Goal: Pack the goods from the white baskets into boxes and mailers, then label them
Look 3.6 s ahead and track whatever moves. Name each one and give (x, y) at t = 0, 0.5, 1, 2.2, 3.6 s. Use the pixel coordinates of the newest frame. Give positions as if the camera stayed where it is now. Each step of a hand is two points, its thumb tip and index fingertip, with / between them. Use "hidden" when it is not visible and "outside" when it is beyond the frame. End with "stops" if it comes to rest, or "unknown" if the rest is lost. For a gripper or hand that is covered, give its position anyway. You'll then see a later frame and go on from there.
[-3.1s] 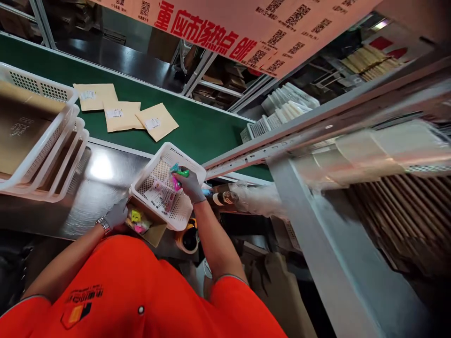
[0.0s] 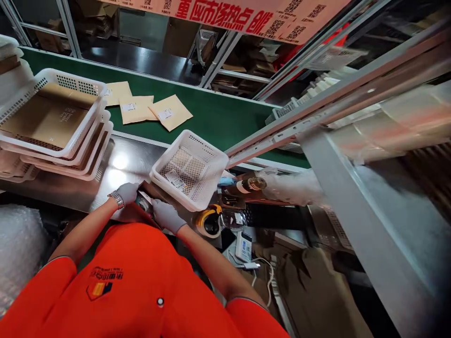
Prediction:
small brown cardboard box: (143, 205) (145, 205) (145, 200) (147, 202) (154, 204)
yellow tape dispenser: (209, 222) (209, 222) (209, 222) (209, 222) (198, 213)
right hand: (155, 209)/(154, 204) (154, 211)/(154, 208) (142, 202)/(142, 205) (149, 222)/(151, 206) (201, 213)/(196, 206)

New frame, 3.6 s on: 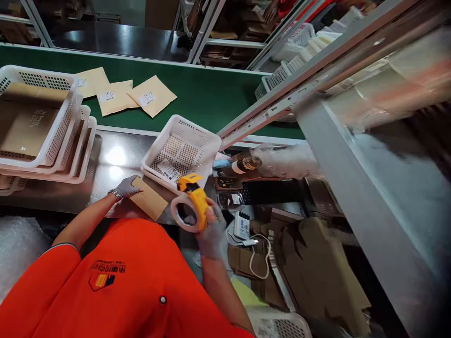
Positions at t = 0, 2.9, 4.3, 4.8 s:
small brown cardboard box: (149, 198) (152, 201) (132, 188) (129, 184)
white shipping label: (168, 170) (168, 170) (175, 158) (156, 194)
left hand: (142, 190)/(141, 180) (143, 202)/(147, 183) (129, 182)/(126, 172) (156, 208)/(153, 208)
right hand: (194, 203)/(189, 196) (183, 221)/(182, 206) (179, 167)/(178, 174) unknown

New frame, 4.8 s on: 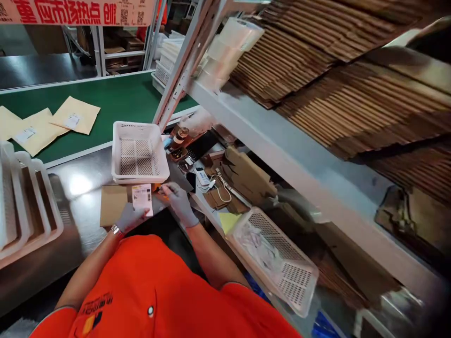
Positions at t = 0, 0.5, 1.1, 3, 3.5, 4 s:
white shipping label: (142, 199) (154, 201) (176, 216) (194, 230) (149, 215) (114, 203)
left hand: (150, 211)/(147, 212) (171, 213)/(162, 206) (193, 229)/(183, 224) (195, 229)/(194, 231) unknown

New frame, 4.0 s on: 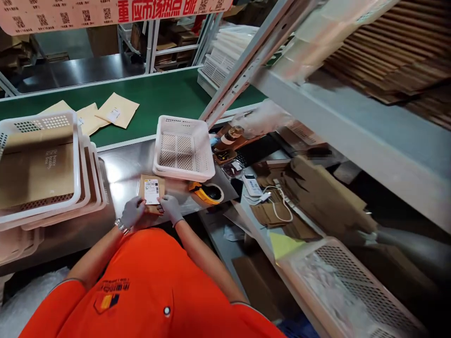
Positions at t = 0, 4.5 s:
small brown cardboard box: (151, 193) (152, 92)
white shipping label: (151, 192) (155, 85)
right hand: (153, 196)/(159, 200) (178, 160)/(180, 154)

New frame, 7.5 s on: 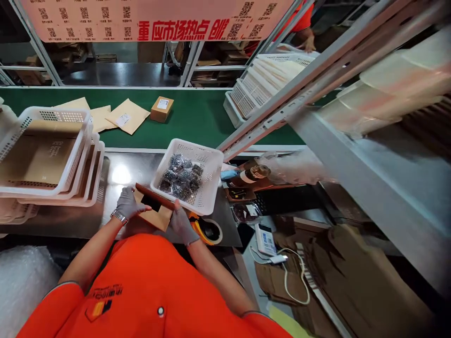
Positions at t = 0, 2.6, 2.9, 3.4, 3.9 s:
yellow tape dispenser: (206, 230) (159, 215) (163, 220) (160, 217) (213, 261)
folding brown cardboard carton: (154, 207) (150, 219) (150, 218) (151, 215) (161, 219)
left hand: (149, 207)/(133, 190) (141, 194)/(136, 203) (133, 193)/(129, 200) (140, 198)/(139, 204) (145, 202)/(143, 209)
right hand: (171, 199)/(161, 200) (162, 229)/(160, 210) (167, 230)/(164, 215) (163, 226)/(159, 211) (214, 269)/(204, 252)

